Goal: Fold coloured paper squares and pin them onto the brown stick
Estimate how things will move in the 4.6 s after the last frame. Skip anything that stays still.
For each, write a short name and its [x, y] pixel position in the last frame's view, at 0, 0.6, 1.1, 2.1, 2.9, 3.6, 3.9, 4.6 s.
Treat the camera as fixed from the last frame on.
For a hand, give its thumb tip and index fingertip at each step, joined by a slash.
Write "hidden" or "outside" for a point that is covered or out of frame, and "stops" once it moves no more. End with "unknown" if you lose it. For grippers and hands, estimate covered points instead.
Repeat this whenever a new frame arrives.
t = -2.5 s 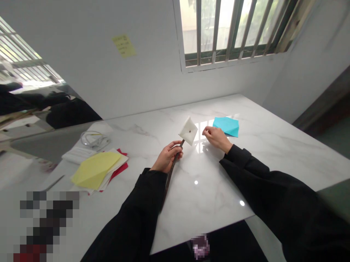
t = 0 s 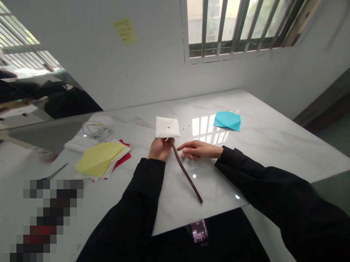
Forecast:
white paper square: [167, 127] [174, 132] [176, 134] stops
brown stick: [184, 170] [189, 180] [182, 185] [187, 187] [186, 186] [181, 192] [181, 192] [182, 187]
small metal pin: [168, 127] [175, 132] [178, 134] stops
left hand: [169, 129]/[167, 125] [174, 132]/[173, 125] [178, 135]/[178, 127] [177, 135]/[179, 127] [177, 135]/[179, 126] [177, 136]/[178, 127] [177, 136]/[180, 128] [177, 133]/[177, 130]
right hand: [183, 151]/[179, 154] [184, 130]/[180, 132] [181, 137]/[179, 134] [181, 137]/[179, 133] [182, 137]/[179, 134] [181, 137]/[178, 132] [182, 137]/[179, 133] [183, 136]/[182, 133]

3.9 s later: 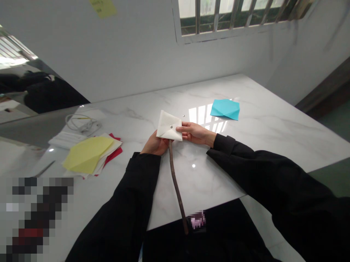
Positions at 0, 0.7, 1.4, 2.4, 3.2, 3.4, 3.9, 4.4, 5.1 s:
white paper square: [170, 126] [172, 125] [176, 125] [177, 125] [175, 126] [174, 126] [174, 127] [174, 127] [167, 123]
brown stick: [177, 186] [176, 181] [173, 181] [163, 185] [164, 186] [162, 186] [162, 188] [162, 187] [169, 182]
small metal pin: [171, 127] [173, 125] [177, 126] [178, 126] [176, 128] [176, 127] [176, 128] [176, 128] [187, 120]
left hand: [170, 128]/[173, 119] [170, 125]/[170, 121] [171, 119]/[172, 123] [179, 128]/[176, 130] [179, 129]/[176, 130] [179, 130]/[175, 131] [178, 129]/[175, 132] [176, 130]/[173, 132] [167, 121]/[165, 127]
right hand: [175, 129]/[172, 125] [177, 128]/[175, 124] [180, 127]/[178, 123] [180, 125]/[179, 121] [176, 129]/[176, 126] [176, 129]/[177, 127] [177, 128]/[177, 127] [176, 128]/[178, 127] [188, 120]/[187, 120]

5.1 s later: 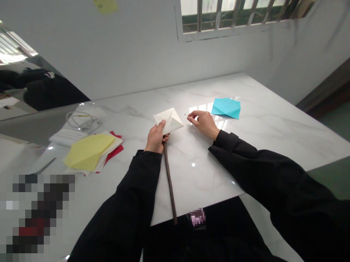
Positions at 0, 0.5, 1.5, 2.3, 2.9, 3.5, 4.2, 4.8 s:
white paper square: [168, 121] [171, 121] [173, 114] [177, 118] [175, 119] [174, 119] [171, 114] [158, 120]
brown stick: [170, 180] [166, 182] [162, 183] [166, 180] [161, 184] [162, 184] [177, 180] [190, 177]
left hand: [168, 119]/[166, 125] [179, 130]/[173, 127] [175, 124]/[170, 125] [168, 124]/[162, 122] [166, 124]/[159, 125] [168, 123]/[162, 124] [170, 121]/[164, 123] [153, 123]/[150, 120]
right hand: [189, 119]/[188, 119] [183, 126]/[180, 115] [185, 117]/[187, 117] [192, 117]/[187, 105] [188, 124]/[183, 107] [185, 124]/[184, 107] [167, 152]/[167, 148] [173, 150]/[176, 151]

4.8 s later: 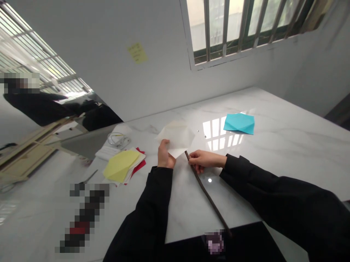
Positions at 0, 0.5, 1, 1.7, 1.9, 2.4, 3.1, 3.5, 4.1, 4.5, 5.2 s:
white paper square: [176, 138] [96, 151] [120, 164] [122, 162] stops
brown stick: [206, 193] [202, 188] [201, 187] [203, 179] [203, 183] stops
blue paper square: [240, 123] [240, 123] [240, 123] [240, 123] [240, 123] [239, 122] [237, 122] [235, 120] [212, 118] [195, 148] [186, 147]
left hand: [172, 140]/[169, 137] [105, 158]/[97, 143] [140, 162]/[137, 154] [158, 148]/[157, 138] [181, 139]/[184, 133] [174, 143]/[178, 140] [177, 144]/[181, 141] [176, 143]/[180, 141] [179, 137]/[183, 135] [184, 139]/[192, 136] [182, 139]/[181, 140]
right hand: [189, 164]/[192, 166] [187, 164]/[190, 165] [187, 163]/[190, 164] [187, 156]/[187, 147] [189, 151]/[188, 145] [231, 129]/[227, 121] [233, 125]/[230, 120] [236, 126]/[235, 118] [224, 113]/[222, 112] [199, 138]/[198, 139] [198, 145]/[194, 140]

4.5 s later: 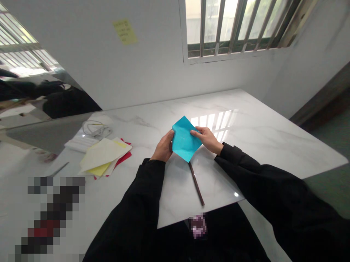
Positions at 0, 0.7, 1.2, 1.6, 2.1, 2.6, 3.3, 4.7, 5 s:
blue paper square: [186, 139] [177, 137] [180, 140] [182, 138] [185, 140] [186, 140] [194, 131] [190, 133] [189, 134]
left hand: [175, 131]/[182, 130] [173, 131]/[170, 133] [180, 135]/[178, 135] [179, 136]/[179, 135] [183, 140]/[181, 139] [184, 140]/[182, 139] [183, 140]/[181, 135] [190, 140]/[182, 129] [188, 138]/[186, 135]
right hand: [190, 131]/[188, 132] [189, 137]/[184, 133] [185, 141]/[184, 140] [186, 139]/[185, 138] [185, 140]/[189, 143] [185, 141]/[189, 143] [191, 132]/[192, 132] [188, 136]/[189, 137] [187, 138]/[188, 140]

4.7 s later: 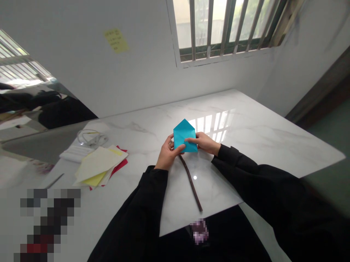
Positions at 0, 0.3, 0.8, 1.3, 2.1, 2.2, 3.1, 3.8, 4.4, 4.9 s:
blue paper square: [185, 138] [184, 139] [173, 136] [172, 137] [180, 145] [180, 146] [179, 146] [183, 144] stops
left hand: [186, 145]/[178, 134] [184, 142]/[183, 139] [177, 139]/[174, 138] [176, 139]/[174, 141] [175, 140]/[171, 137] [174, 141]/[173, 139] [181, 144]/[175, 135] [183, 147]/[179, 139] [181, 142]/[177, 138] [182, 144]/[179, 139]
right hand: [184, 141]/[185, 141] [183, 142]/[185, 144] [182, 145]/[185, 147] [182, 144]/[185, 149] [183, 146]/[187, 149] [183, 147]/[187, 149] [180, 145]/[181, 148] [183, 137]/[185, 140] [183, 139]/[188, 138] [182, 142]/[185, 143]

